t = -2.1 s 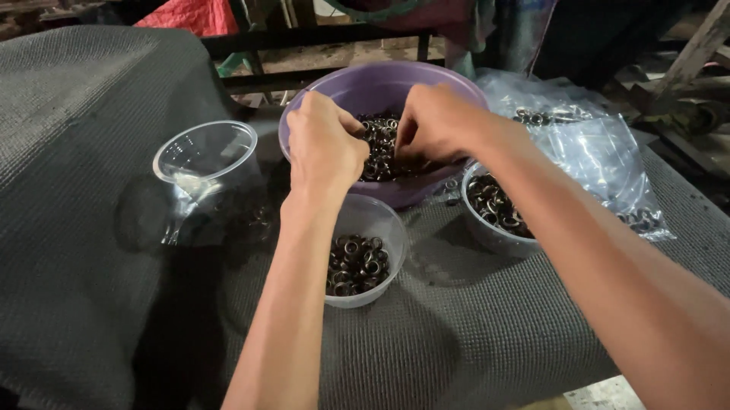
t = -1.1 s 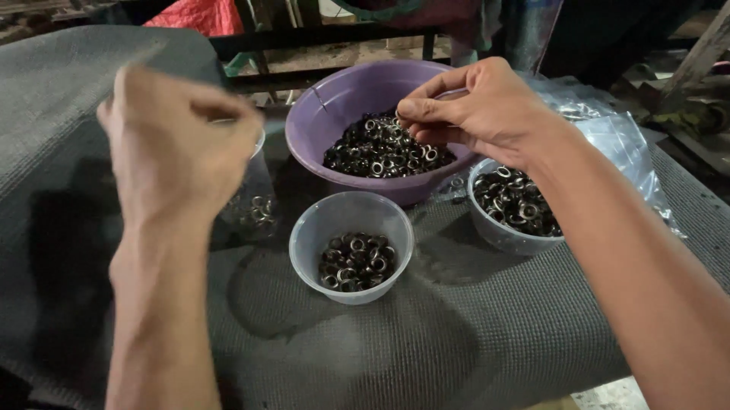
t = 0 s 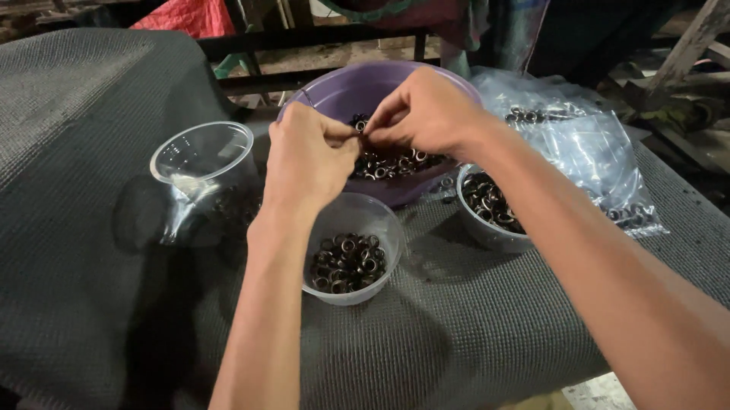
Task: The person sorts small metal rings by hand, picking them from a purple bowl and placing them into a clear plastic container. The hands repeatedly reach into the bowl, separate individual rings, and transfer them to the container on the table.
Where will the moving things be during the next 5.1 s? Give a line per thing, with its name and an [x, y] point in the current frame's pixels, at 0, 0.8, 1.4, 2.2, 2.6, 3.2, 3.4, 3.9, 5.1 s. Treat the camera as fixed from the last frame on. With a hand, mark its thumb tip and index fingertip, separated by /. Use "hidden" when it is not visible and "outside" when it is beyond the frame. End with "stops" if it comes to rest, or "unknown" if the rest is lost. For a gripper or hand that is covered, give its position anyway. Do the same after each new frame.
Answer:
small dark metal ring: [362, 133] [365, 109] [377, 106] [383, 106] [383, 102] hidden hidden hidden hidden
small dark metal ring: hidden hidden hidden hidden hidden hidden hidden [365, 117] [381, 103]
left hand: [346, 141]/[365, 161] [366, 110]/[368, 96] [384, 120]/[368, 95] [380, 115]/[372, 103] [374, 114]/[367, 106] [325, 150]/[326, 132] [329, 149]/[328, 130] [352, 116]/[359, 104] [381, 109]/[369, 93]
right hand: [366, 143]/[364, 138] [372, 124]/[365, 94] [389, 108]/[383, 91] [389, 104]/[383, 99] [387, 110]/[389, 91] [356, 174]/[360, 166] [359, 164]/[369, 165] [352, 127]/[362, 120] [391, 97]/[382, 94]

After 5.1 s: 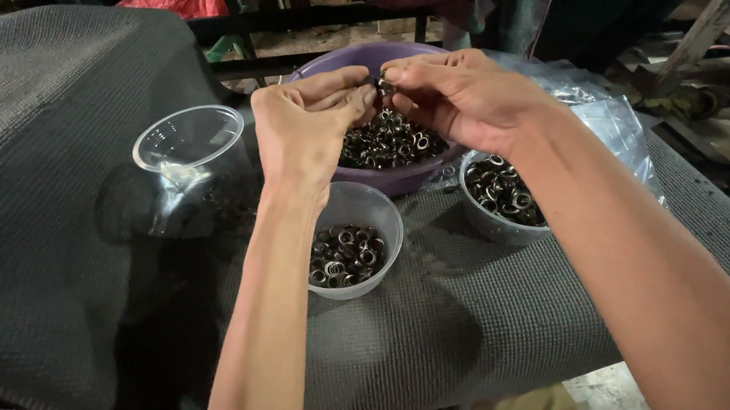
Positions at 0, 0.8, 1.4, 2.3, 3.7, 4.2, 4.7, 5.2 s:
small dark metal ring: [381, 84] [381, 79] [374, 81] [351, 67] [368, 85] [385, 84] [384, 78] [367, 83]
left hand: [381, 91]/[368, 74] [381, 91]/[374, 79] [366, 85]/[391, 98] [336, 66]/[357, 76] [366, 84]/[365, 80] [369, 93]/[362, 73] [389, 95]/[378, 77] [379, 90]/[372, 79]
right hand: [392, 78]/[381, 75] [388, 81]/[386, 74] [379, 85]/[377, 82] [328, 91]/[351, 88] [365, 97]/[367, 68] [388, 82]/[386, 69] [392, 80]/[390, 71] [373, 92]/[370, 79]

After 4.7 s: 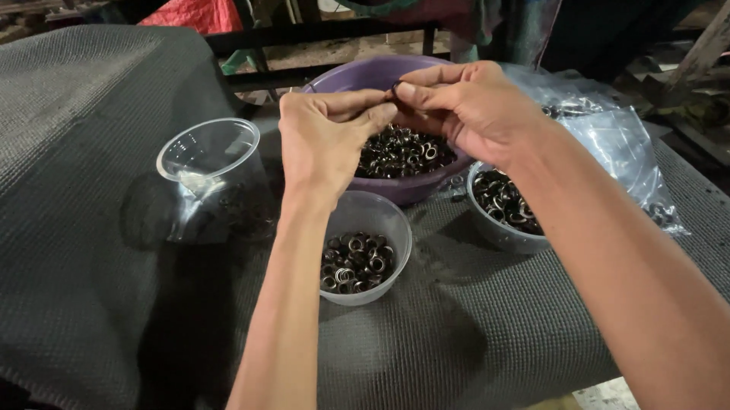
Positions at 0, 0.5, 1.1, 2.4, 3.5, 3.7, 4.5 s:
small dark metal ring: [394, 92] [377, 97] [387, 101] hidden hidden hidden hidden
left hand: [399, 109]/[388, 92] [388, 104]/[382, 93] [386, 92]/[376, 82] [368, 159]/[376, 134] [348, 123]/[367, 111] [406, 121]/[394, 117] [359, 102]/[360, 95]
right hand: [401, 94]/[399, 86] [383, 106]/[380, 93] [389, 98]/[387, 104] [401, 165]/[399, 156] [398, 111]/[398, 100] [392, 103]/[395, 90] [398, 99]/[398, 88]

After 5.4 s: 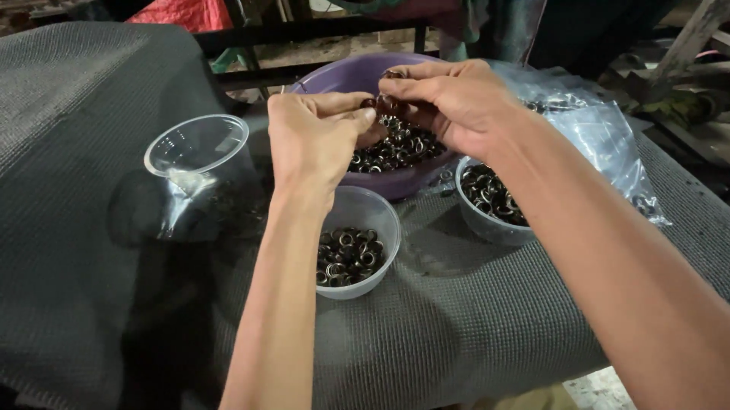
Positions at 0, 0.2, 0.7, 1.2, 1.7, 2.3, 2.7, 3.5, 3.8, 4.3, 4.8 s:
bunch of dark metal rings: [389, 98] [396, 83] [388, 87] [384, 88] [387, 89] [389, 83] [388, 84] [387, 83] [376, 93] [375, 97] [384, 82]
left hand: [376, 112]/[376, 99] [380, 116]/[370, 106] [375, 95]/[376, 89] [370, 99]/[372, 86] [369, 102]/[363, 83] [253, 94]/[246, 67] [230, 120]/[224, 112] [369, 96]/[362, 89] [366, 87]/[367, 87] [361, 92]/[358, 89] [376, 90]/[379, 77]
right hand: [387, 90]/[383, 78] [394, 90]/[384, 79] [392, 103]/[376, 86] [381, 100]/[375, 87] [382, 95]/[378, 86] [385, 91]/[386, 85] [385, 94]/[383, 85] [382, 91]/[381, 81] [370, 100]/[368, 88] [379, 102]/[371, 91] [382, 89]/[378, 86]

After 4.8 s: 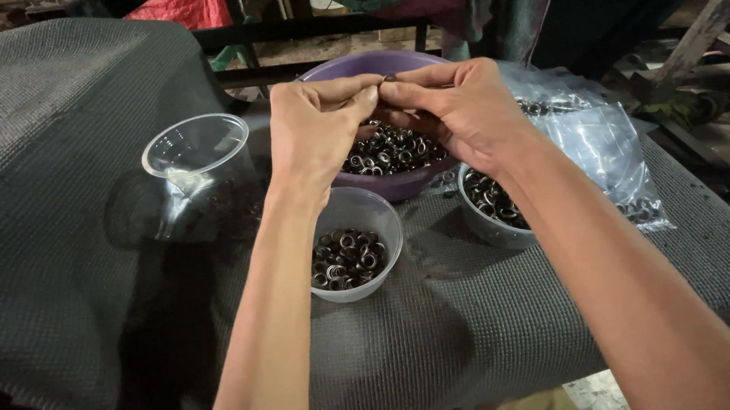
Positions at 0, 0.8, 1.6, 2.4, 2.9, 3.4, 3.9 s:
bunch of dark metal rings: [387, 82] [383, 81] [382, 82] [370, 98] [382, 95] [383, 93] [379, 89]
left hand: [379, 90]/[382, 77] [396, 97]/[385, 85] [214, 141]/[222, 132] [363, 96]/[358, 83] [363, 99]/[356, 83] [374, 102]/[366, 84] [381, 95]/[379, 85]
right hand: [385, 89]/[381, 86] [380, 85]/[381, 83] [383, 94]/[375, 87] [374, 111]/[373, 86] [372, 115]/[388, 100] [372, 110]/[384, 89] [375, 109]/[376, 84]

